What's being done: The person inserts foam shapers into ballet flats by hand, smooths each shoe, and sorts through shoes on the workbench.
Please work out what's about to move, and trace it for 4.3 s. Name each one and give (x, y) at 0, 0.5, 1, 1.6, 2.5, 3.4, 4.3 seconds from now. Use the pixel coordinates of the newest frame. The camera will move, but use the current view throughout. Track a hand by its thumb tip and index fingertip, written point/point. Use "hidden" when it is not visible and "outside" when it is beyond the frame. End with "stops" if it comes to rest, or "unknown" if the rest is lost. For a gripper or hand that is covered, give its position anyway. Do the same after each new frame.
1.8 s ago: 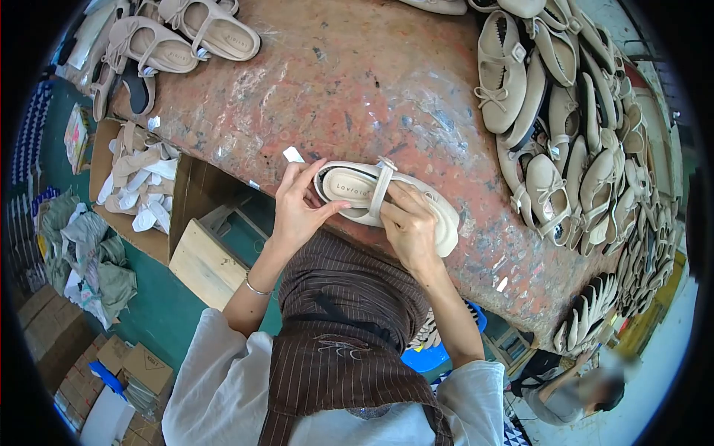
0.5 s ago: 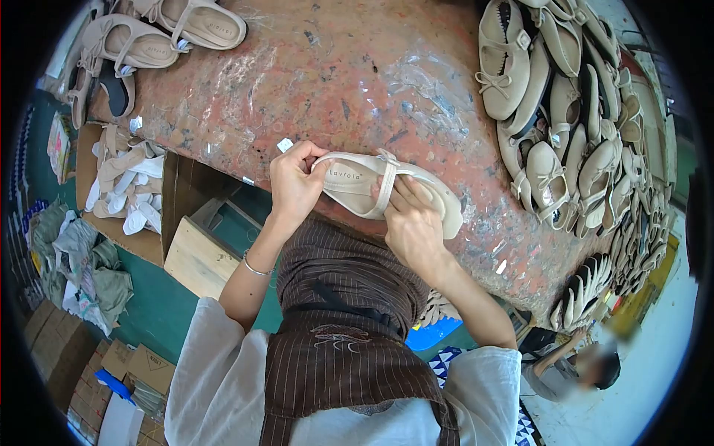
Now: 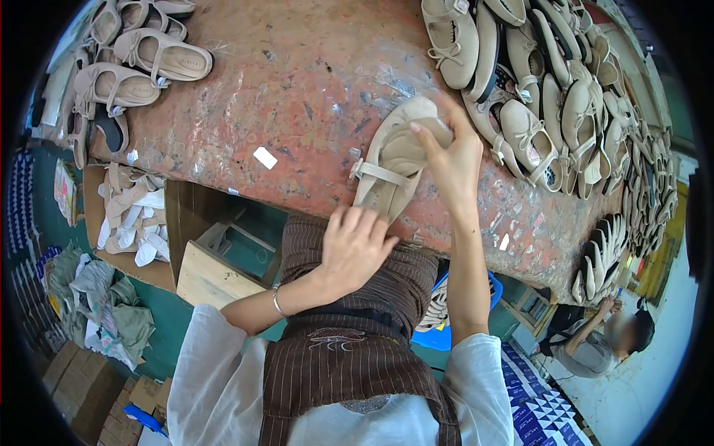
beige ballet flat with bow and strap: (393, 162) (396, 153) (396, 154) (398, 155) (396, 147) (196, 3) (168, 57)
beige ballet flat with bow and strap: (530, 143) (530, 143) (530, 143) (530, 143) (530, 143) (530, 143) (538, 161)
left hand: (389, 243)/(386, 220) (376, 237)/(383, 207) (385, 235)/(387, 207) (384, 233)/(384, 206) (382, 233)/(384, 203) (189, 90)/(182, 63) (536, 198)/(549, 184)
right hand: (421, 131)/(425, 114) (385, 169)/(389, 137) (390, 174)/(397, 143) (384, 164)/(400, 135) (395, 153)/(396, 150) (572, 200)/(575, 187) (544, 243)/(554, 240)

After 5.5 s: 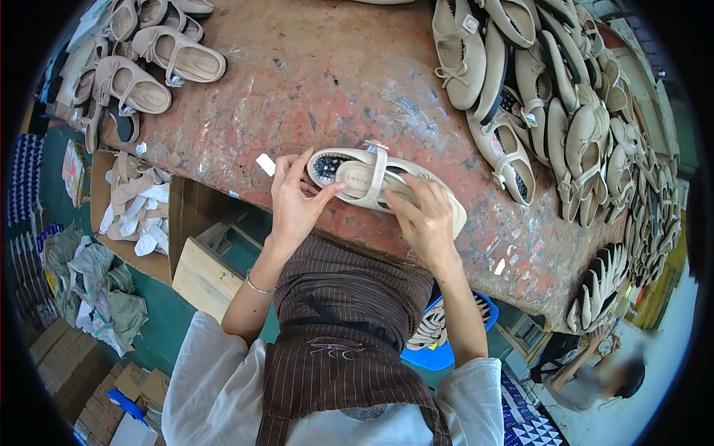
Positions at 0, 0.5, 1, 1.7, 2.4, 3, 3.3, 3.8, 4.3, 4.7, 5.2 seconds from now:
beige ballet flat with bow and strap: (382, 187) (377, 182) (371, 179) (373, 181) (387, 176) (410, 168) (407, 170) (409, 171) (404, 170) (392, 164) (116, 44)
beige and white foam insole: (399, 194) (381, 181) (374, 180) (369, 180) (389, 176) (405, 190) hidden hidden hidden hidden hidden
left hand: (338, 184)/(313, 149) (339, 188)/(316, 148) (337, 189)/(315, 147) (330, 166)/(315, 152) (321, 168)/(312, 170) (407, 232)/(412, 196) (386, 245)/(390, 216) (391, 250)/(399, 219) (389, 249)/(394, 223) (401, 238)/(401, 209) (170, 17)/(152, 8)
right hand: (396, 207)/(391, 194) (384, 186)/(384, 177) (385, 189)/(383, 181) (374, 184)/(363, 175) (396, 193)/(387, 171) (396, 215)/(397, 188) (401, 178)/(412, 149) (405, 186)/(419, 154) (401, 177)/(408, 168) (399, 178)/(408, 149) (606, 165)/(604, 184)

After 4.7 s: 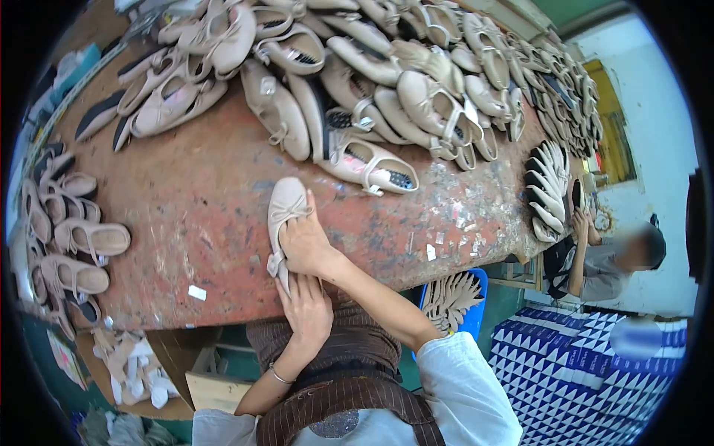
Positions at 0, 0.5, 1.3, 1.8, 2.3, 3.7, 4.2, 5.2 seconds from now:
beige ballet flat with bow and strap: (289, 232) (45, 246) (47, 255) (49, 261) stops
beige ballet flat with bow and strap: (276, 109) (276, 109) (258, 257) (260, 252) (260, 252) (275, 258) stops
beige and white foam insole: hidden (469, 97) (457, 169) (350, 275) (469, 245) (375, 239) (294, 258) (262, 266)
beige and white foam insole: hidden hidden (450, 112) (306, 161) (217, 142) (183, 177) stops
left hand: (321, 290)/(305, 270) (71, 229)/(57, 227) (295, 255)/(271, 253) (293, 221)/(321, 218) (205, 182)/(224, 186) (229, 288)/(212, 267) (235, 283)/(205, 267) (228, 270)/(212, 264)
right hand: (290, 247)/(285, 219) (466, 99)/(479, 115) (449, 203)/(445, 177) (356, 320)/(349, 263) (487, 271)/(487, 266) (386, 232)/(369, 202) (299, 272)/(283, 266) (258, 273)/(246, 268)

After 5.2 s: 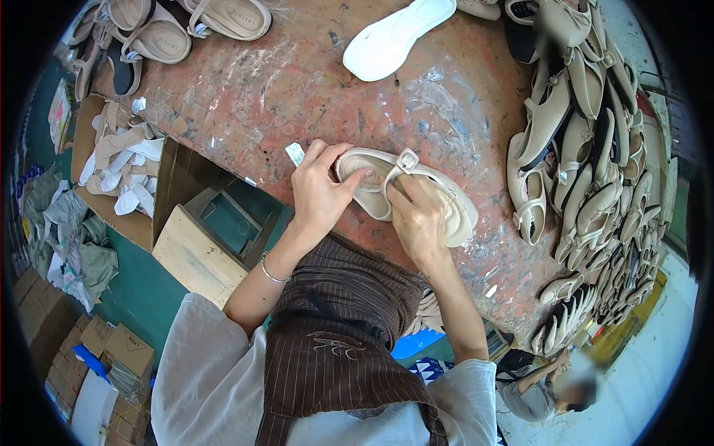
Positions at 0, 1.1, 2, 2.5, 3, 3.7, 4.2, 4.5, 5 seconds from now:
beige ballet flat with bow and strap: (404, 192) (421, 170) (426, 169) (430, 170) (424, 168) hidden hidden hidden hidden
beige ballet flat with bow and strap: outside outside outside outside outside outside (453, 40) (405, 208) (438, 217)
beige and white foam insole: (408, 201) (436, 203) hidden hidden hidden hidden hidden hidden hidden
beige and white foam insole: (397, 36) (397, 36) (397, 36) (397, 36) (397, 36) (399, 30) (496, 218) (494, 269) (473, 246)
left hand: (364, 169)/(351, 147) (417, 243)/(429, 213) (397, 251)/(408, 223) (398, 254)/(406, 230) (400, 249)/(413, 220) outside (458, 61)/(454, 39) (433, 238)/(419, 216) (379, 196)/(372, 167)
right hand: (393, 201)/(388, 186) (460, 208)/(472, 205) (435, 190)/(437, 162) (425, 189)/(445, 164) (427, 174)/(432, 167) (393, 32)/(416, 43) (515, 212)/(497, 172) (524, 261)/(500, 234) (458, 250)/(459, 237)

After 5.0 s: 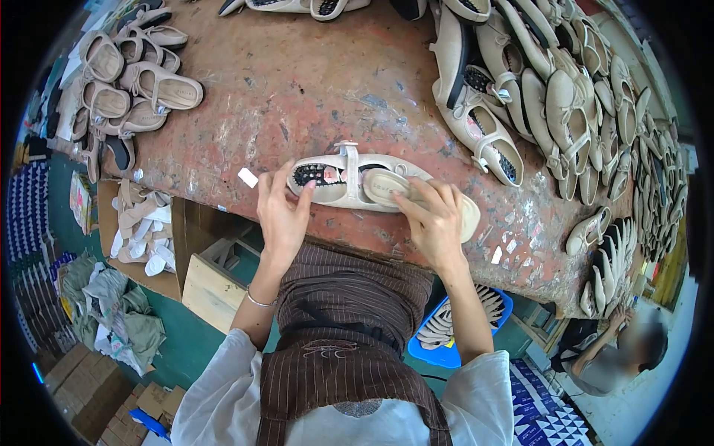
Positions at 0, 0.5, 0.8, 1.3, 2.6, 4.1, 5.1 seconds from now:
beige ballet flat with bow and strap: (366, 183) (350, 169) (340, 168) (336, 167) (380, 169) (392, 161) (394, 159)
beige and white foam insole: (421, 201) (373, 181) (358, 176) (353, 176) (392, 164) (389, 173) hidden
left hand: (308, 184)/(292, 162) (318, 182)/(294, 151) (311, 175)/(293, 151) (309, 166)/(294, 150) (372, 237)/(372, 191) (386, 255)/(389, 230) (387, 248)/(390, 227)
right hand: (409, 211)/(399, 196) (355, 185)/(347, 174) (344, 178)/(332, 167) (342, 177)/(329, 166) (409, 138)/(436, 116) (391, 190)/(385, 158) (396, 171)/(398, 146)

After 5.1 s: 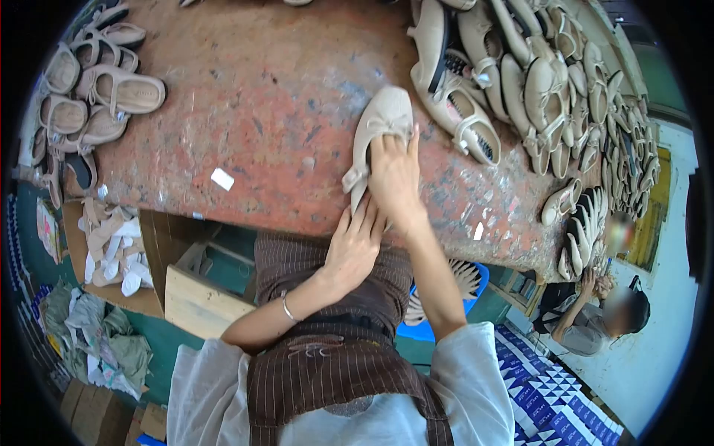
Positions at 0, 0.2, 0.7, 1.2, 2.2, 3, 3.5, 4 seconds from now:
beige ballet flat with bow and strap: (379, 147) (377, 146) (365, 122) hidden hidden hidden hidden hidden
beige ballet flat with bow and strap: (547, 100) (547, 100) (547, 100) (547, 100) (329, 179) (306, 167) (301, 167) (309, 168)
beige and white foam insole: hidden hidden (603, 91) (564, 64) (436, 206) (296, 172) (286, 168) (300, 170)
left hand: (377, 236)/(377, 215) (373, 239)/(379, 213) (355, 198)/(358, 176) (511, 115)/(512, 96) (291, 171)/(312, 138) (269, 177)/(244, 156) (264, 165)/(246, 154) (248, 155)/(244, 157)
right hand: (380, 159)/(380, 133) (374, 151)/(376, 154) (478, 169)/(463, 153) (545, 72)/(551, 63) (434, 195)/(437, 162) (299, 179)/(291, 172) (299, 179)/(286, 167) (320, 191)/(301, 170)

